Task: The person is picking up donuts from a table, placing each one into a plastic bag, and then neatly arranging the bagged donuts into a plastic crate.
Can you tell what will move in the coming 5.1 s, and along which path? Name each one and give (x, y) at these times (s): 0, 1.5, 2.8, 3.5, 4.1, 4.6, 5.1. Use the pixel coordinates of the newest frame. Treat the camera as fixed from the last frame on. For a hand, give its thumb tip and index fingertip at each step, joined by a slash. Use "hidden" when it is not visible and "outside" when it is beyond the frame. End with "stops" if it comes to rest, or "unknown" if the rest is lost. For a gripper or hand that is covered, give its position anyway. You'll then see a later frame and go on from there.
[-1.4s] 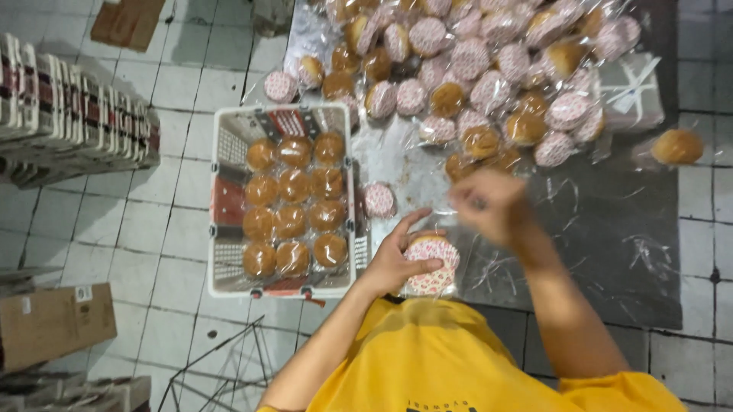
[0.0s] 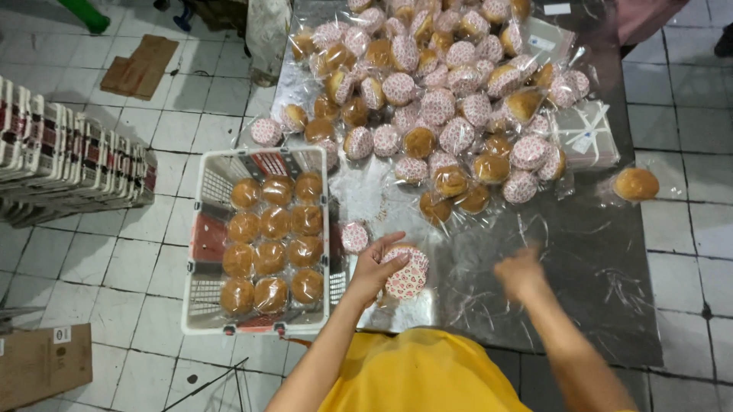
bagged donut in patterned paper liner: (404, 272) (416, 281) (241, 183) (241, 183) (241, 183) (241, 182) (234, 182)
bagged donut in patterned paper liner: (355, 237) (355, 237) (355, 237) (387, 251) (354, 217) (269, 176) (269, 174)
left hand: (404, 258)/(397, 231) (400, 278)/(398, 283) (264, 288)/(262, 279) (367, 237)/(381, 241) (343, 224)/(344, 220) (253, 202)/(252, 177) (281, 216)/(282, 173)
right hand: (480, 275)/(480, 264) (431, 286)/(436, 284) (307, 181)/(308, 167) (399, 245)/(402, 208) (353, 220)/(362, 192) (262, 188)/(281, 155) (408, 181)/(420, 173)

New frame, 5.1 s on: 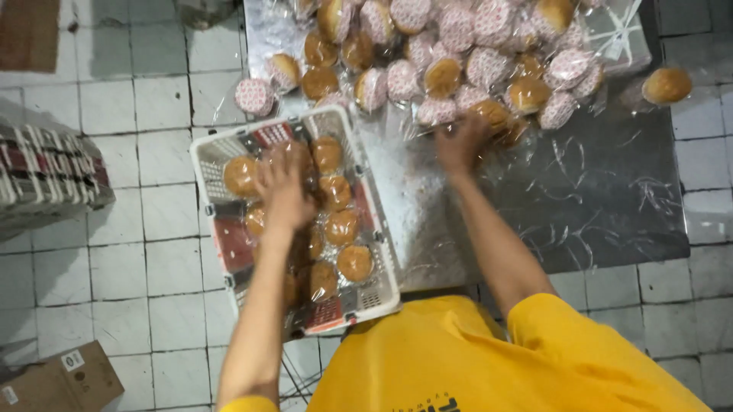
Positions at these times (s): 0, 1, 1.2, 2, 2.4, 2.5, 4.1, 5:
bagged donut in patterned paper liner: (467, 140) (411, 225) (330, 161) (318, 145) stops
bagged donut in patterned paper liner: (491, 114) (461, 156) (456, 196) (447, 222) (452, 221) (464, 226) (507, 226) (542, 225)
left hand: (311, 201)/(299, 150) (416, 224)/(390, 211) (330, 164)/(302, 168) (459, 242)/(455, 195) (463, 218)/(439, 172) (474, 225)/(447, 174) (502, 218)/(477, 183) (494, 185)/(494, 186)
right hand: (438, 130)/(453, 118) (449, 184)/(449, 150) (452, 216)/(449, 189) (486, 179)/(450, 184) (475, 201)/(473, 194) (489, 192)/(492, 189) (543, 212)/(541, 206) (555, 182)/(557, 181)

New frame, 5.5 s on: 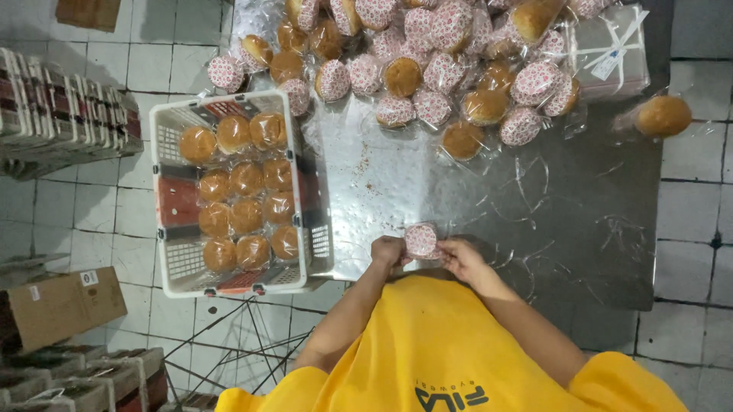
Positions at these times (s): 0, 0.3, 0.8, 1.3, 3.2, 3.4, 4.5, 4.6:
bagged donut in patterned paper liner: (420, 240) (398, 217) (302, 216) (219, 188) (208, 189) stops
bagged donut in patterned paper liner: (462, 140) (462, 140) (460, 149) (420, 184) (405, 247) (413, 222) (413, 251) (408, 245)
left hand: (405, 244)/(402, 244) (382, 210)/(392, 215) (277, 229)/(288, 199) (200, 192)/(199, 183) (409, 241)/(381, 191) (433, 237)/(388, 187) (398, 248)/(397, 241) (394, 245)/(394, 234)
right hand: (436, 242)/(440, 243) (410, 227)/(413, 212) (440, 165)/(459, 134) (412, 199)/(434, 165) (495, 228)/(490, 223) (424, 266)/(442, 206) (429, 250)/(435, 250) (425, 243)/(431, 245)

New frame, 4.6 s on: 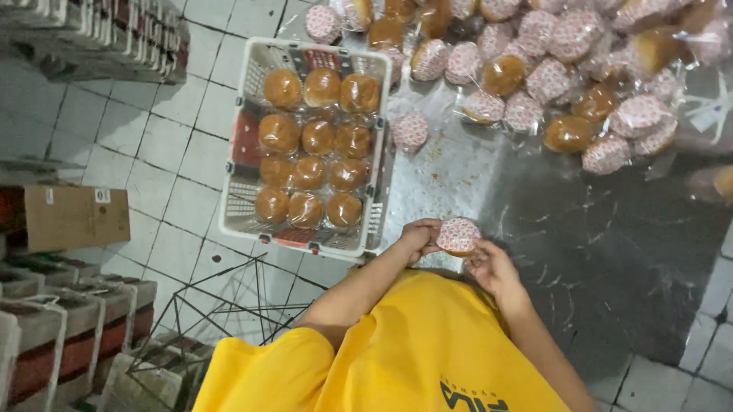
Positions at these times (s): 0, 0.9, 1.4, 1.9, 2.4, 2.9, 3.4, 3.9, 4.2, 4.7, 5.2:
bagged donut in patterned paper liner: (458, 236) (310, 128) (317, 133) stops
bagged donut in patterned paper liner: (409, 129) (409, 129) (425, 145) (354, 157) (348, 137) (356, 139) stops
bagged donut in patterned paper liner: (482, 108) (482, 108) (482, 108) (482, 108) (482, 108) (473, 126) (474, 197) (466, 199) (465, 225) (475, 255) (467, 234)
left hand: (439, 233)/(440, 223) (299, 173)/(309, 126) (378, 178)/(376, 151) (350, 154)/(349, 133) (310, 164)/(323, 121) (417, 197)/(419, 159) (396, 153)/(458, 168) (483, 234)/(461, 169) (465, 227)/(467, 179) (475, 266)/(472, 175) (466, 237)/(457, 182)
right hand: (476, 238)/(480, 241) (318, 143)/(332, 122) (411, 153)/(429, 131) (365, 190)/(351, 132) (344, 159)/(345, 120) (461, 145)/(481, 126) (465, 217)/(487, 174) (476, 207)/(495, 197) (511, 195)/(515, 196) (481, 176)/(487, 175) (549, 254)/(543, 237)

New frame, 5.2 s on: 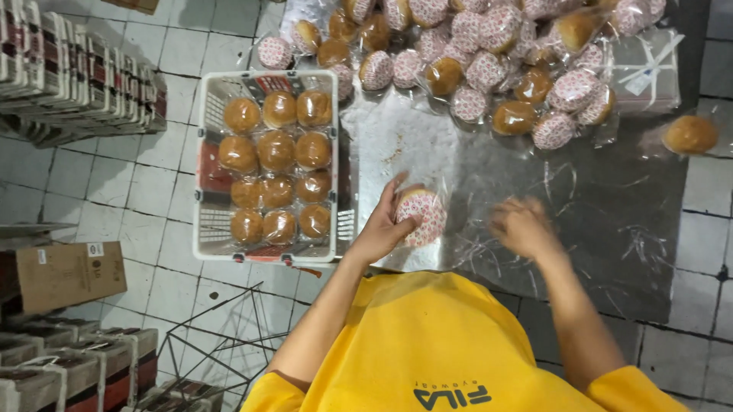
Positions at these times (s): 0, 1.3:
bagged donut in patterned paper liner: (419, 217) (469, 214)
left hand: (416, 219)/(402, 170) (441, 213)/(441, 215)
right hand: (510, 230)/(503, 215) (483, 219)/(488, 218)

